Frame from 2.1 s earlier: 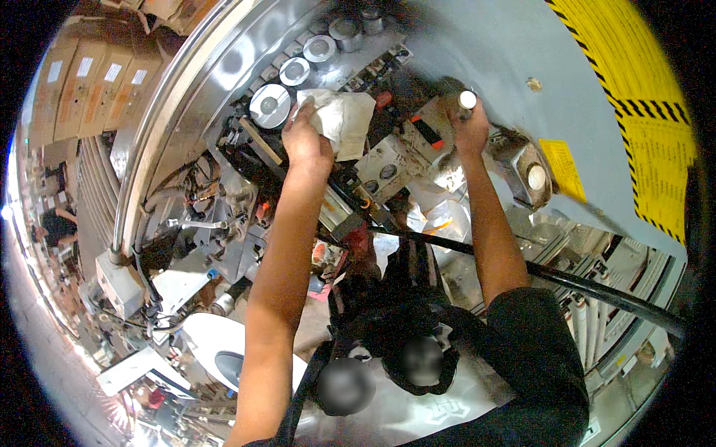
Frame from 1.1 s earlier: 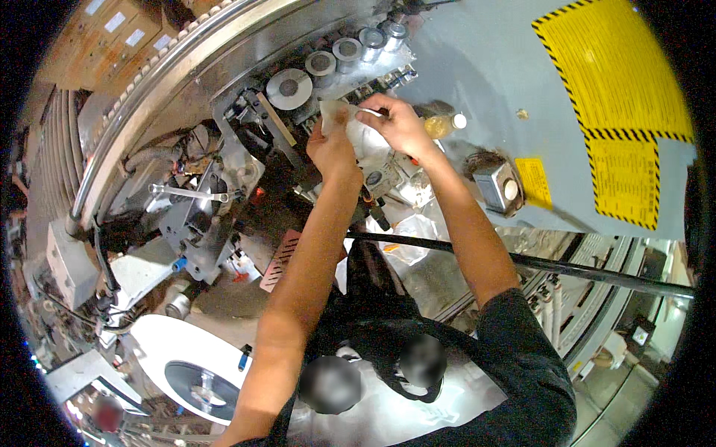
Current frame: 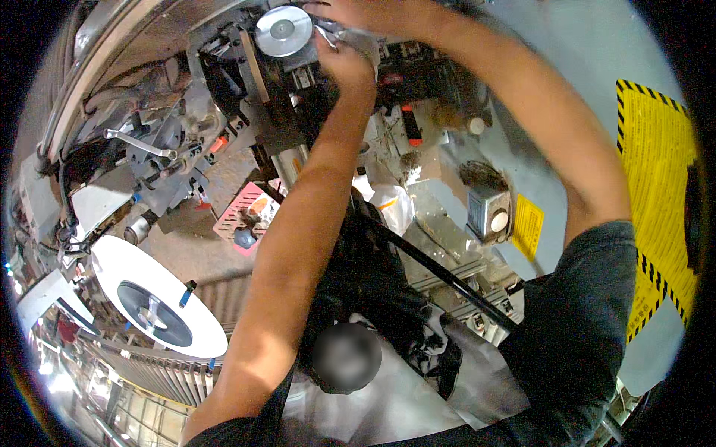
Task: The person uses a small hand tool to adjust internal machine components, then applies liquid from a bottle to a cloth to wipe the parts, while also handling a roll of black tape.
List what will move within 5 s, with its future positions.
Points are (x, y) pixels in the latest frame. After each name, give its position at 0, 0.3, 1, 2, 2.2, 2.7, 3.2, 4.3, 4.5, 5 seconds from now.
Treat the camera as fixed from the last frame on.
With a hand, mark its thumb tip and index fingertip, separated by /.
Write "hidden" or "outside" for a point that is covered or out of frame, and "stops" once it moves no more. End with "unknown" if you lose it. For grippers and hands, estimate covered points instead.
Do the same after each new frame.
white wiping cloth: (349, 40) (330, 43) hidden (321, 42) (337, 44) (331, 42) (320, 46) (346, 44) (342, 43) (344, 52)
left hand: (334, 40)/(311, 23) (334, 39)/(319, 26) (314, 43)/(325, 35) (315, 40)/(324, 30) (320, 42)/(336, 28) (345, 46)/(321, 33) (306, 42)/(318, 32) (366, 35)/(363, 22) (344, 27)/(356, 17) (353, 32)/(365, 26)
right hand: (324, 23)/(305, 6) (324, 29)/(316, 1) (329, 21)/(305, 6) (335, 24)/(327, 8) (340, 23)/(329, 8) (327, 27)/(318, 5) (330, 26)/(339, 14) (370, 21)/outside (366, 25)/(353, 4) (377, 22)/(352, 3)

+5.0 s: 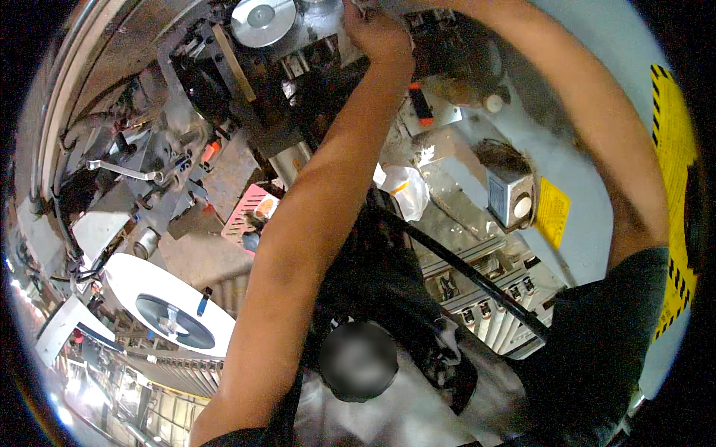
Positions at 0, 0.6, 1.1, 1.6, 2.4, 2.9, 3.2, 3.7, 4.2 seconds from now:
white wiping cloth: (354, 25) (363, 34) (366, 14) (411, 16) (403, 18) (407, 34) stops
left hand: (362, 3)/outside (398, 38)/(392, 11) outside outside outside outside outside outside outside
right hand: outside (384, 14)/(385, 24) (418, 1)/(411, 15) (372, 4)/outside (360, 4)/outside (364, 7)/outside (364, 8)/outside (363, 8)/outside (360, 8)/outside

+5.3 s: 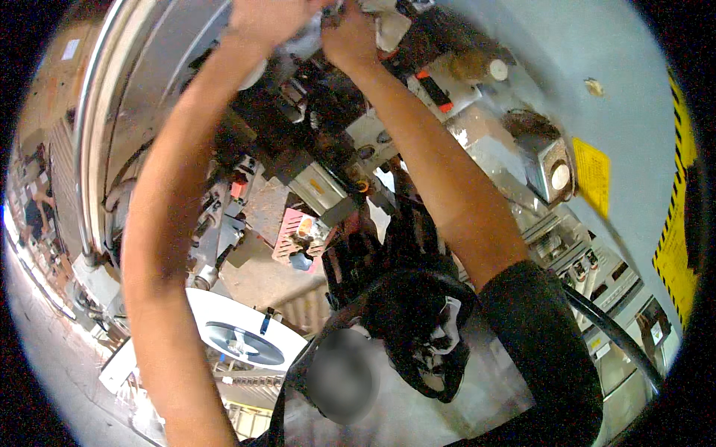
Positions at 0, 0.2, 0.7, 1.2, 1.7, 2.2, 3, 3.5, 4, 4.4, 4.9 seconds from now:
white wiping cloth: (387, 25) (388, 18) (454, 148) (480, 112) (366, 27) (353, 27) (351, 26) (350, 28) (338, 29) (336, 11) (342, 17)
clear plastic bottle of yellow liquid with white cap: (479, 67) (479, 67) (479, 67) (464, 62) (283, 65) (262, 62) (252, 60) hidden hidden hidden hidden
left hand: (321, 4)/outside outside (458, 73)/(430, 30) (478, 85)/(469, 50) (317, 68)/(283, 13) (293, 61)/(261, 19) (282, 60)/(256, 19) unknown
right hand: (328, 17)/outside (343, 6)/(364, 1) (485, 145)/(477, 137) (503, 124)/(496, 116) outside outside outside outside outside outside outside

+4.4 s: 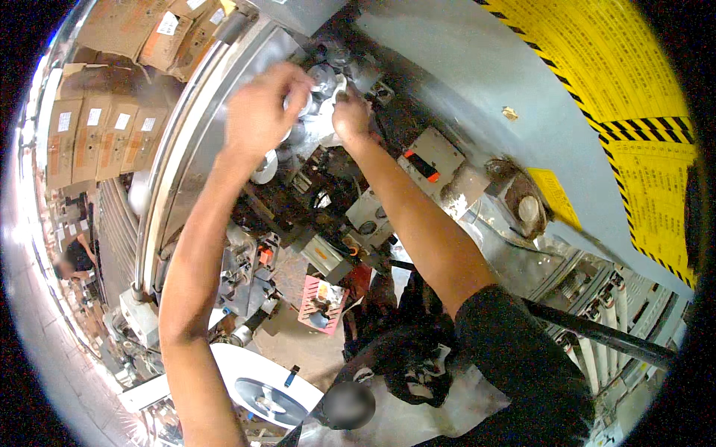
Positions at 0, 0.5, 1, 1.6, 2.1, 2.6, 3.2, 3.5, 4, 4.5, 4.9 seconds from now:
left hand: (305, 75)/(296, 65) (336, 88)/(315, 67) (328, 88)/(318, 64) (330, 88)/(312, 73) (324, 89)/(320, 73) (318, 89)/(315, 73) (330, 87)/(314, 78) (322, 92)/(312, 74) (329, 92)/(307, 87) (336, 72)/(313, 62) (338, 82)/(311, 71)

